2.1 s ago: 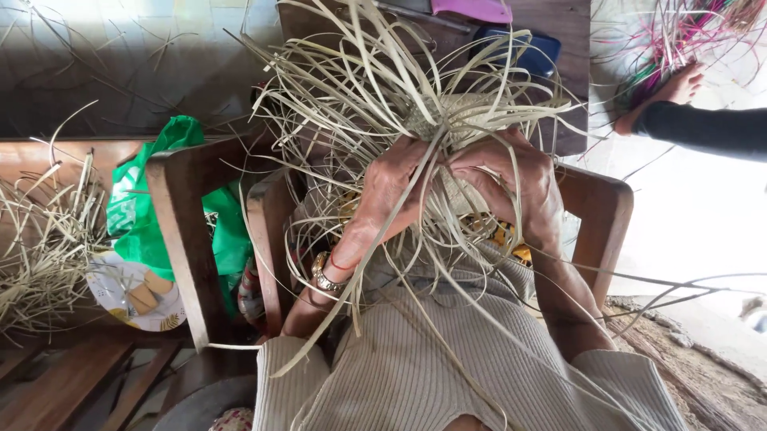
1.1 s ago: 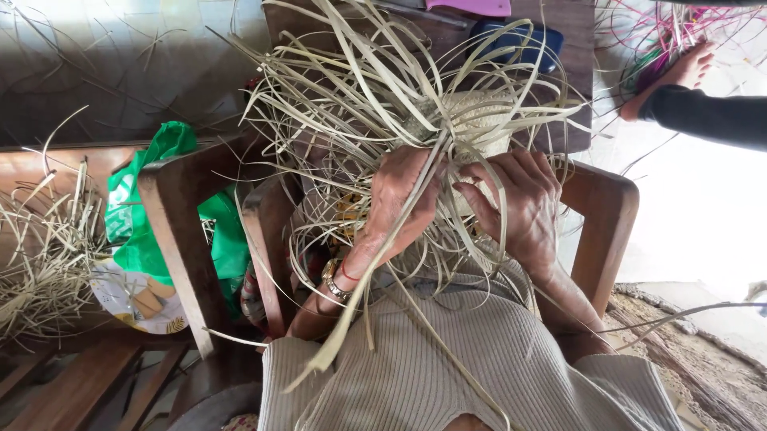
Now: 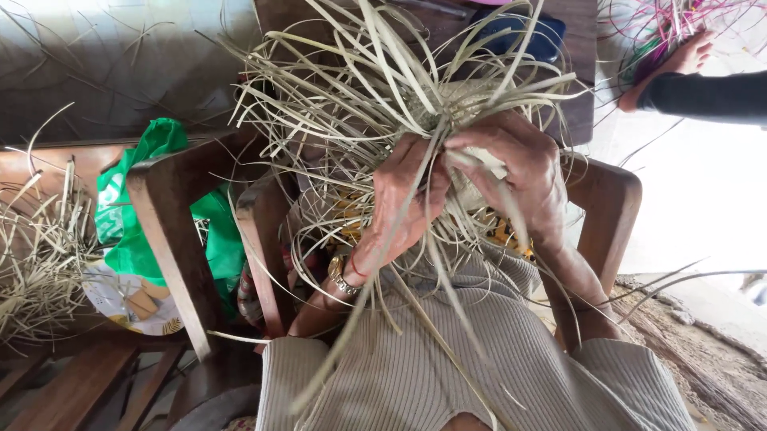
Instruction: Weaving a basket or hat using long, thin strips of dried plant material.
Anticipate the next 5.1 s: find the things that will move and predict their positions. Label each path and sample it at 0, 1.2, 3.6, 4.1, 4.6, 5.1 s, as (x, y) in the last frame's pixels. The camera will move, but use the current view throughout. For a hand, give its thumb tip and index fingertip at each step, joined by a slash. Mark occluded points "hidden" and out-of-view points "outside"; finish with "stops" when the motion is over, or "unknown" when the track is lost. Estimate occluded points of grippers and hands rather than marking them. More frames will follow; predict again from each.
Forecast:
partly woven straw basket with loose strips: (461, 132) (465, 134) (471, 146) (469, 137) (479, 127) (479, 137)
left hand: (437, 160)/(441, 168) (457, 163)/(457, 167) (455, 146)/(442, 167) (454, 157)/(450, 180) (473, 153)/(456, 183) (458, 151)/(440, 176)
right hand: (454, 156)/(454, 139) (473, 159)/(464, 169) (740, 209)/(646, 197) (517, 149)/(516, 123) (462, 206)/(461, 194) (589, 209)/(606, 177)

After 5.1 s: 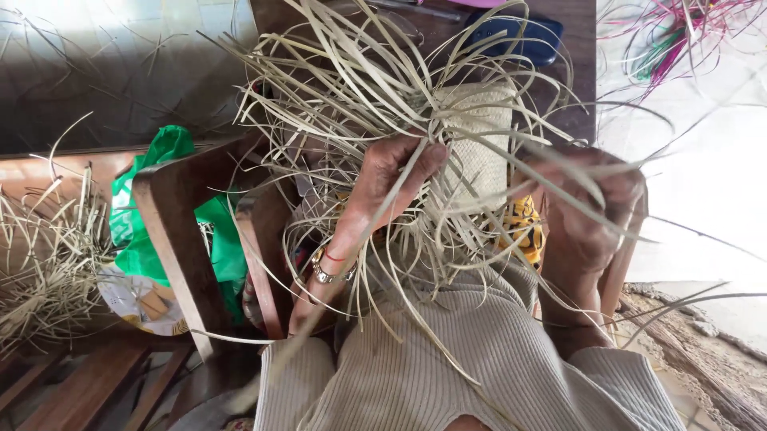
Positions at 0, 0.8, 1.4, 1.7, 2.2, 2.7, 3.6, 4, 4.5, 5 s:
partly woven straw basket with loose strips: (465, 140) (457, 144) (449, 143) (448, 142) (447, 138) (446, 136) (431, 137) (431, 134) (451, 135) (447, 127)
left hand: (445, 154)/(429, 179) (418, 148)/(415, 169) (416, 135)/(417, 130) (413, 137)/(420, 134) (408, 126)/(411, 129) (409, 132)/(411, 127) (413, 158)/(416, 164) (412, 154)/(419, 155) (382, 153)/(397, 149) (428, 137)/(431, 140)
right hand: (579, 213)/(594, 179) (530, 239)/(549, 179) (556, 220)/(542, 185) (520, 247)/(506, 216) (531, 247)/(511, 211) (512, 251)/(511, 215) (454, 205)/(441, 143) (428, 174)/(419, 138) (459, 130)/(455, 127) (439, 127)/(444, 129)

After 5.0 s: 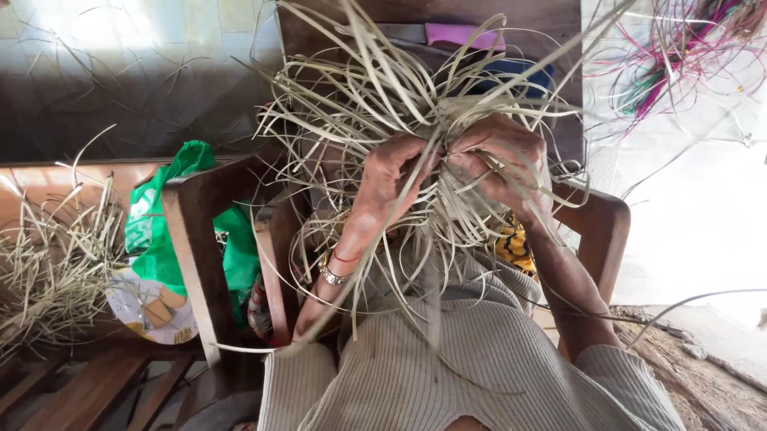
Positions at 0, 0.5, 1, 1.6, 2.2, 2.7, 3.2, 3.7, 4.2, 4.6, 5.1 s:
partly woven straw basket with loose strips: (455, 151) (453, 149) (459, 143) (458, 145) (464, 148) (466, 152) (482, 173) (456, 177) (457, 179) (458, 180) (467, 180)
left hand: (438, 158)/(440, 162) (435, 158)/(440, 167) (444, 165)/(444, 167) (438, 154)/(444, 168) (435, 154)/(444, 162) (441, 158)/(441, 180) (463, 170)/(466, 181) (436, 153)/(437, 153) (427, 153)/(437, 140) (426, 160)/(431, 141) (437, 151)/(436, 160)
right hand: (449, 150)/(452, 153) (459, 180)/(449, 162) (448, 155)/(443, 145) (451, 169)/(449, 158) (467, 144)/(467, 136) (485, 164)/(473, 147) (576, 255)/(545, 227) (453, 146)/(449, 138) (449, 142)/(447, 135) (447, 154)/(448, 146) (547, 197)/(542, 165)

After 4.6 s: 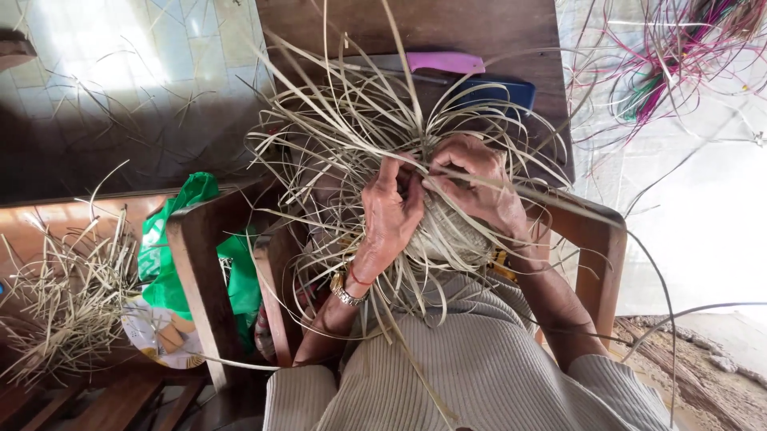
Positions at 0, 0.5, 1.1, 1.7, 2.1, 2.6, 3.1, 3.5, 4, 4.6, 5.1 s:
left hand: (413, 183)/(415, 165) (422, 173)/(422, 182) (427, 191)/(422, 191) (411, 187)/(415, 192) (415, 183)/(418, 185) (420, 182)/(423, 181) (415, 196)/(431, 196) (410, 184)/(421, 183) (421, 185)/(436, 183) (422, 182)/(432, 185) (426, 189)/(431, 189)
right hand: (430, 177)/(432, 169) (521, 218)/(511, 188) (468, 206)/(462, 178) (459, 208)/(456, 183) (506, 182)/(495, 171) (463, 193)/(464, 175) (439, 190)/(425, 185) (439, 184)/(433, 185) (444, 186)/(437, 186) (446, 183)/(440, 183) (443, 175)/(442, 162)

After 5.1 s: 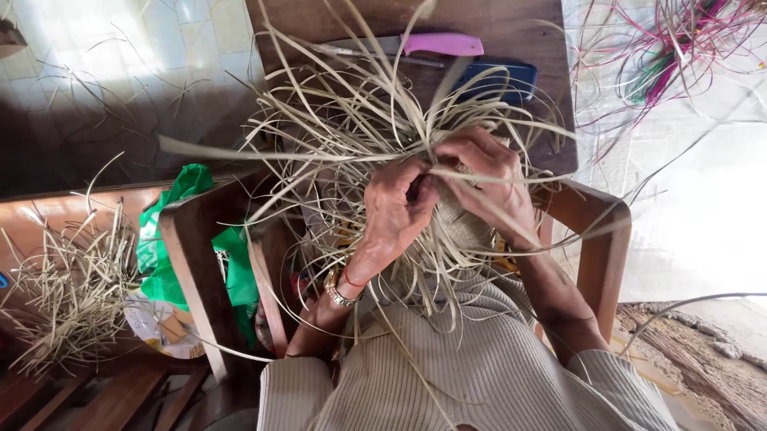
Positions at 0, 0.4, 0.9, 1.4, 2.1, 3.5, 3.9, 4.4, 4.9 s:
left hand: (422, 181)/(427, 181) (426, 180)/(430, 184) (421, 181)/(428, 188) (437, 177)/(436, 191) (437, 177)/(433, 165) (423, 178)/(431, 179) (413, 193)/(425, 189) (426, 183)/(433, 179) (434, 193)/(439, 187)
right hand: (438, 167)/(438, 153) (447, 178)/(445, 174) (431, 211)/(434, 181) (601, 179)/(550, 228) (442, 172)/(437, 155) (452, 187)/(432, 174) (438, 192)/(430, 185) (447, 199)/(439, 197) (445, 179)/(436, 176)

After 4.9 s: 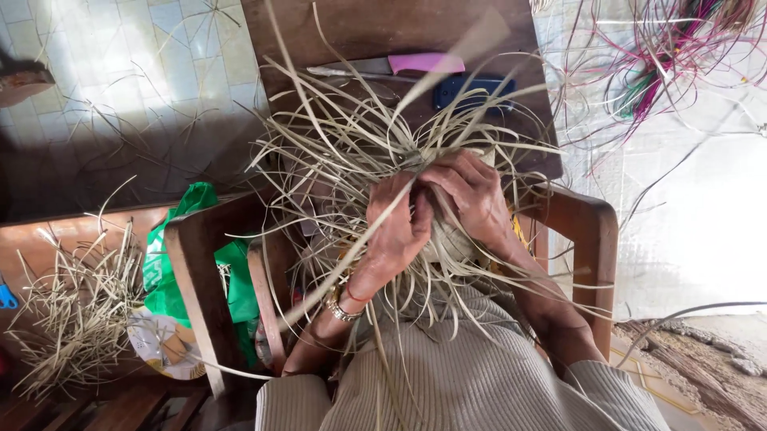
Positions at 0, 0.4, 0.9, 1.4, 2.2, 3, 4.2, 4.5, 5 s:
partly woven straw basket with loose strips: (443, 194) (445, 193) (453, 196) (458, 208) (453, 202) (455, 205) (450, 209) stops
left hand: (422, 193)/(426, 187) (417, 181)/(424, 185) (423, 191)/(434, 182) (443, 203)/(440, 197) (431, 190)/(440, 181) (437, 191)/(445, 188) (415, 185)/(425, 188) (409, 184)/(421, 187) (403, 189)/(416, 189)
right hand: (429, 176)/(421, 174) (432, 195)/(433, 193) (452, 208)/(452, 202) (459, 189)/(451, 201) (458, 202)/(449, 199) (452, 190)/(456, 185) (474, 241)/(481, 195) (471, 241)/(472, 201) (466, 225)/(460, 196)

